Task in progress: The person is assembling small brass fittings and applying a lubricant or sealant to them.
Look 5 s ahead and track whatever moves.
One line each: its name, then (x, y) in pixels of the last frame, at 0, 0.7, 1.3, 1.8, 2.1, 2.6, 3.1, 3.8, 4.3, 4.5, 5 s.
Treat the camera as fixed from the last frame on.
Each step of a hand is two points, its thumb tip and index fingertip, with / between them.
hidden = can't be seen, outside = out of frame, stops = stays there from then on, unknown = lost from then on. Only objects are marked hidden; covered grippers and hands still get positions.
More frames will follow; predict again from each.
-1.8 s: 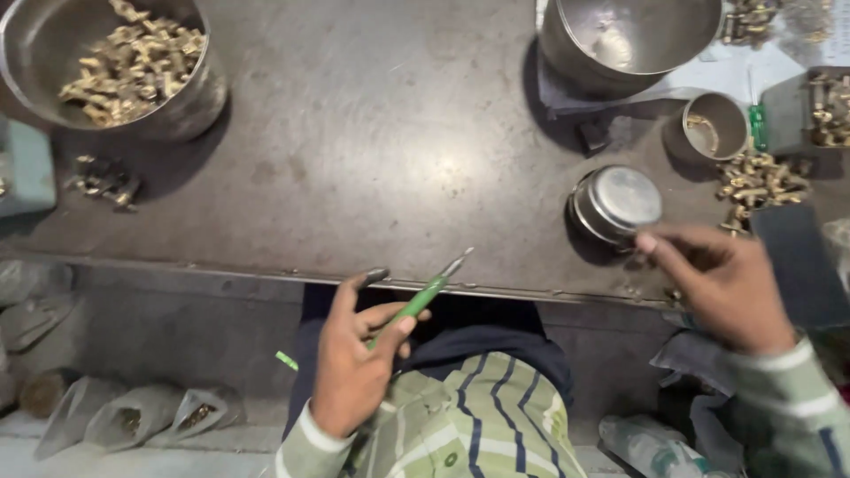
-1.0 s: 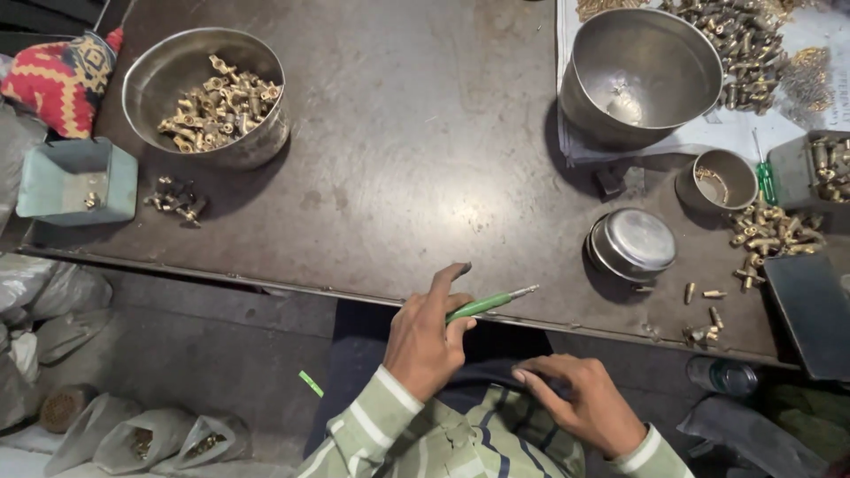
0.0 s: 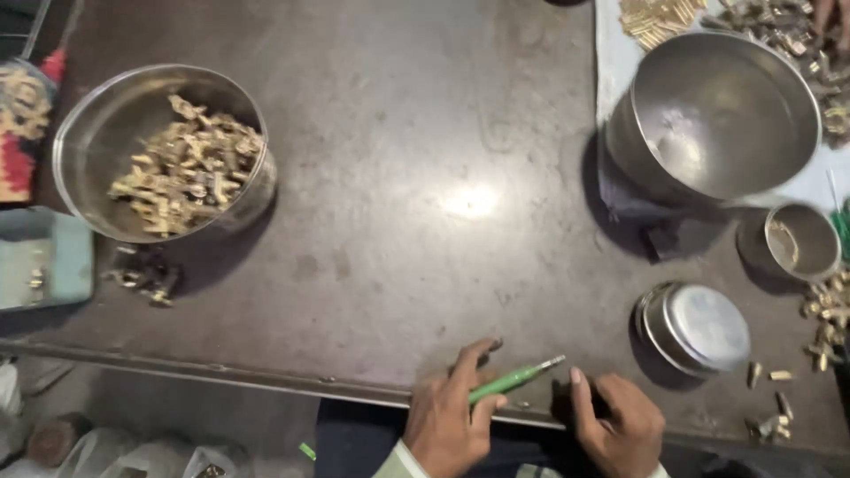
green-handled pen-shaped tool: (505, 382) (565, 396) stops
small brass tapered plug: (703, 362) (703, 362) (703, 362) (703, 362) (703, 362) (703, 362) (697, 388) (671, 430) (735, 389) (751, 394) (765, 395)
left hand: (487, 380)/(491, 326) (561, 406)/(572, 359) (554, 392)/(546, 341) (554, 389)/(543, 339) (554, 388)/(543, 338) (551, 391)/(543, 340) (551, 393)/(541, 341) (613, 462)/(586, 386) (589, 463)/(565, 391) (588, 463)/(562, 394) (575, 464)/(549, 392)
right hand: (577, 363)/(591, 380) (585, 472)/(592, 475) (534, 470)/(547, 475) (534, 460)/(547, 469) (535, 458)/(548, 468) (668, 443)/(676, 438) (717, 411)/(734, 396) (689, 454)/(699, 434) (738, 399)/(754, 390) (752, 408)/(767, 400) (714, 430)/(722, 421)

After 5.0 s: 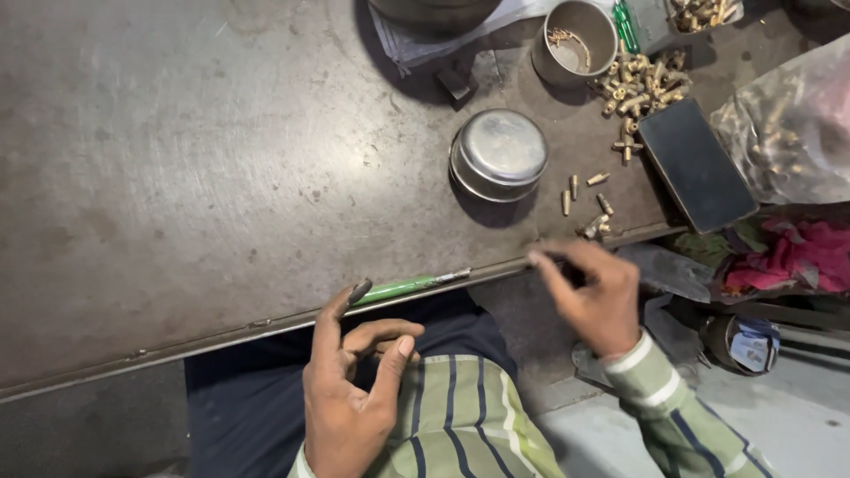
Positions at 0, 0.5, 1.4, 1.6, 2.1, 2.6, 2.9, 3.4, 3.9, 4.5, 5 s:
round steel grease tin: (499, 154) (499, 154) (499, 154) (499, 154) (499, 154) (501, 153) (554, 167) (505, 251) (501, 260) (479, 278) (473, 285)
left hand: (403, 342)/(361, 285) (396, 347)/(355, 293) (377, 370)/(369, 289) (353, 379)/(370, 286) (389, 391)/(364, 289) (381, 392)/(343, 298) (399, 392)/(358, 295) (412, 359)/(399, 267) (385, 344)/(382, 255) (433, 384)/(405, 272) (465, 409)/(422, 276)
right hand: (538, 258)/(544, 247) (449, 336)/(448, 322) (440, 348)/(433, 337) (448, 334)/(442, 321) (491, 189)/(525, 130) (474, 181)/(508, 103) (624, 119)/(552, 108) (564, 195)/(487, 199) (560, 205)/(482, 212) (540, 215)/(457, 223) (519, 229)/(443, 228)

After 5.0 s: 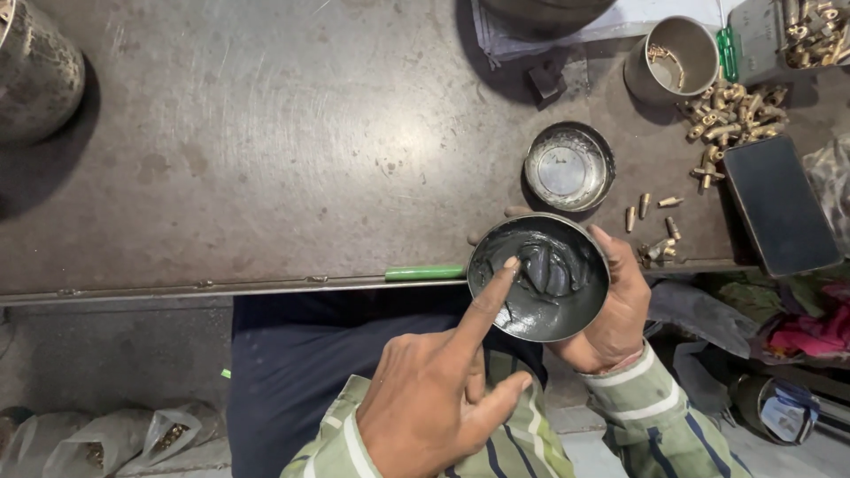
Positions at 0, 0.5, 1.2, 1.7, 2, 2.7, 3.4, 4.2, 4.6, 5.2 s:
round steel grease tin: (538, 278) (529, 284) (515, 268) (502, 265) (507, 260) (500, 256) (506, 260) (504, 262) (506, 270) (501, 262)
left hand: (521, 390)/(501, 255) (466, 339)/(502, 242) (550, 419)/(535, 279) (509, 358)/(515, 268) (518, 378)/(518, 278) (539, 416)/(536, 279) (536, 422)/(533, 288) (483, 404)/(503, 280) (477, 346)/(472, 258) (471, 358)/(501, 276)
right hand: (599, 229)/(519, 216) (590, 233)/(520, 223) (581, 223)/(512, 204) (561, 221)/(506, 201) (564, 221)/(513, 200) (554, 213)/(511, 203) (567, 215)/(519, 197) (550, 218)/(510, 198) (544, 229)/(508, 198) (542, 223)/(514, 203)

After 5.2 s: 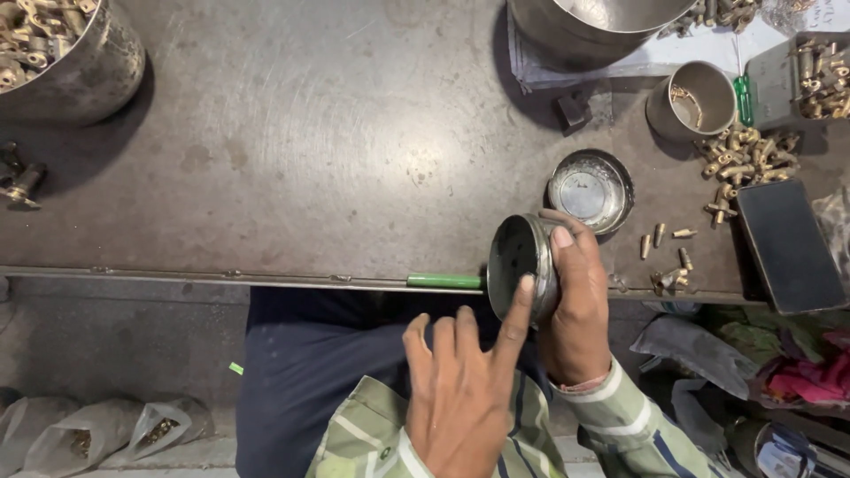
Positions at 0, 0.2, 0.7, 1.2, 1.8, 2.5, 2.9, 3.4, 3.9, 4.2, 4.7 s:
round steel grease tin: (526, 270) (528, 266) (523, 266) (520, 268) (520, 270) (518, 267) (511, 266) (508, 275) (591, 232) (594, 177) (591, 183)
left hand: (487, 362)/(526, 282) (523, 381)/(513, 274) (520, 359)/(529, 271) (483, 338)/(527, 268) (516, 361)/(518, 263) (525, 402)/(521, 282) (544, 412)/(539, 288) (500, 377)/(523, 294) (453, 363)/(456, 268) (415, 347)/(432, 250) (403, 334)/(375, 243)
right hand: (565, 236)/(538, 217) (575, 231)/(544, 214) (578, 230)/(538, 221) (570, 230)/(535, 220) (569, 231)/(538, 223) (580, 228)/(537, 220) (574, 227)/(525, 209) (557, 233)/(517, 207) (618, 190)/(588, 174) (566, 183)/(598, 137) (546, 157)/(572, 127)

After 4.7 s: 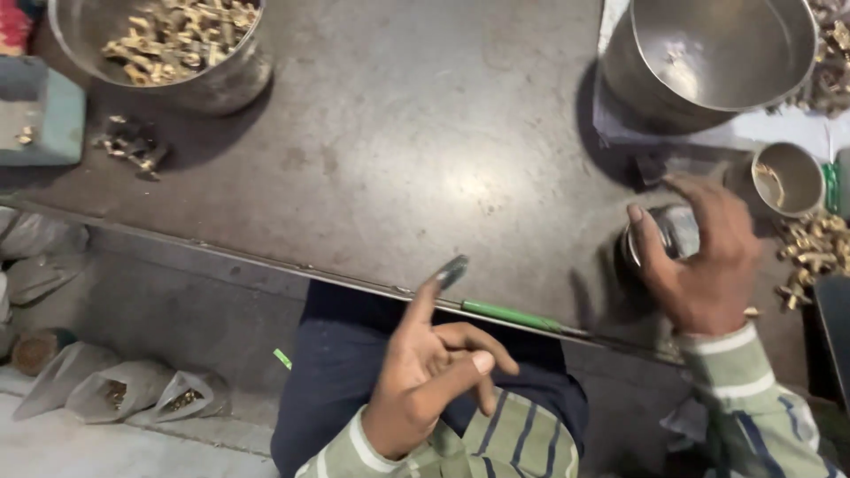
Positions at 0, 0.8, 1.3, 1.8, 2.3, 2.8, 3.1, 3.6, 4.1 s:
green-handled pen-shaped tool: (523, 319) (523, 319) (523, 319) (520, 310) (508, 379) (350, 350) (344, 313) (354, 327) (381, 313)
steel bowl of brass fittings: (165, 37) (158, 26) (380, 195) (415, 205) (415, 205) (414, 205) (380, 151) (373, 106) (373, 106)
left hand: (475, 351)/(454, 261) (238, 328)/(172, 294) (284, 325)/(195, 292) (467, 379)/(432, 318) (490, 410)/(452, 330) (320, 385)/(258, 348) (314, 353)/(259, 317) (321, 361)/(284, 329) (348, 347)/(303, 303)
right hand: (630, 209)/(662, 185) (247, 107)/(218, 97) (468, 277)/(445, 254) (536, 339)/(551, 309) (551, 395)/(533, 357) (485, 271)/(468, 264) (428, 232)/(415, 228) (409, 101)/(413, 88) (477, 182)/(485, 157)

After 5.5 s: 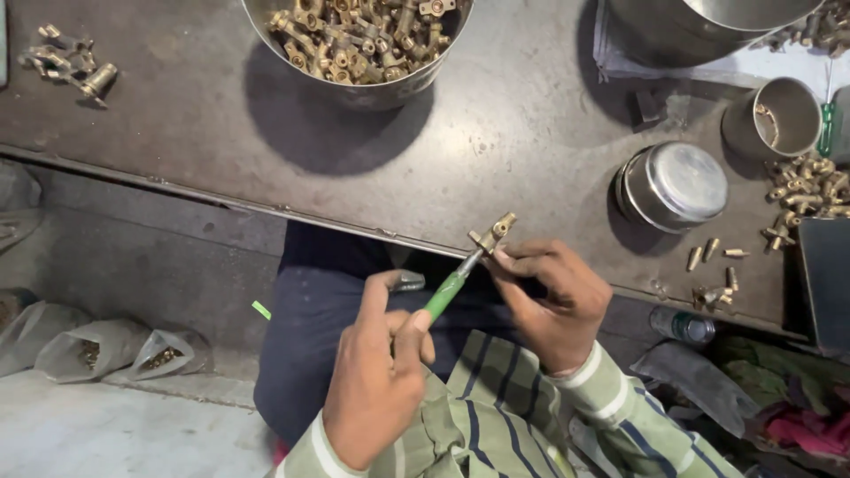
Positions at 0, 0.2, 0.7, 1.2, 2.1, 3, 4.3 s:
green-handled pen-shaped tool: (442, 296) (437, 296) (393, 303) (445, 290) (589, 369) (517, 294) (478, 265)
brass flanged valve body: (493, 235) (488, 238) (436, 257) (576, 209) hidden (571, 276) (540, 239)
small brass tapered plug: hidden hidden hidden (490, 235) (512, 265) (535, 200) hidden
left hand: (421, 313)/(408, 278) (417, 315)/(404, 276) (377, 320)/(359, 280) (430, 307)/(405, 256) (477, 317)/(488, 250) (500, 326)/(459, 246) (443, 294)/(449, 262)
right hand: (495, 264)/(508, 256) (490, 268)/(501, 261) (512, 256)/(509, 228) (577, 202)/(554, 182) (557, 309)/(528, 269) (538, 260)/(517, 247) (579, 227)/(555, 229)

